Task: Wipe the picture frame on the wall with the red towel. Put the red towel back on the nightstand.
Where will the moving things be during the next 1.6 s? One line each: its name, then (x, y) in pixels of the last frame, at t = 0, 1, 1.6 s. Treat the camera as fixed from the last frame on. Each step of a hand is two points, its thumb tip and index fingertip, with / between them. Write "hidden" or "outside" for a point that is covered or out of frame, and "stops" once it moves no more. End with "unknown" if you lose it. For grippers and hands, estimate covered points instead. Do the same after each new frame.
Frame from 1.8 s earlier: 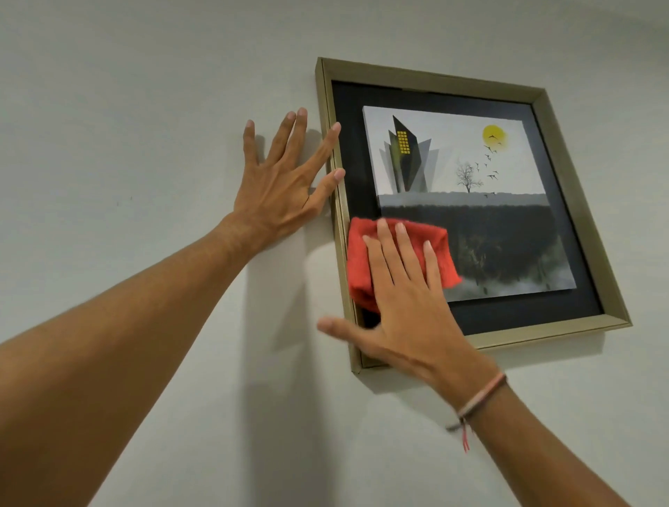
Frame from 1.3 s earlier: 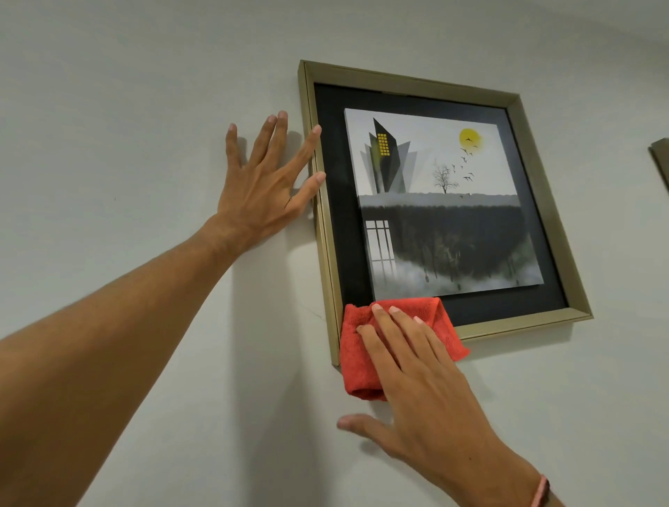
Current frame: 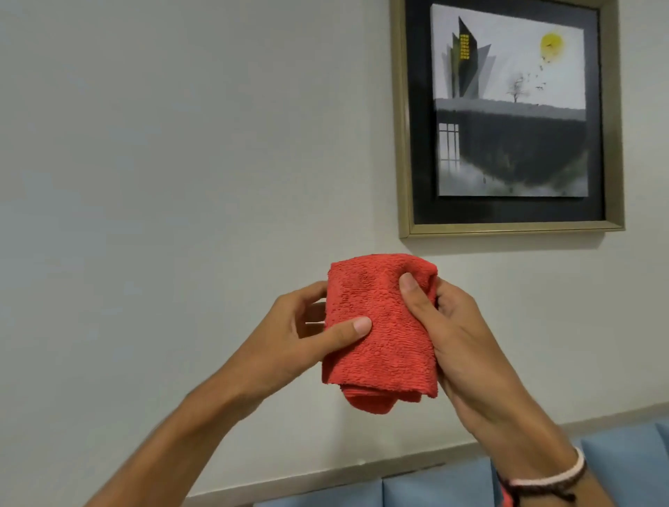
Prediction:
folded red towel: (380, 329) outside hidden
left hand: (359, 322)/(361, 290) outside unknown
right hand: (400, 279)/(376, 279) outside outside

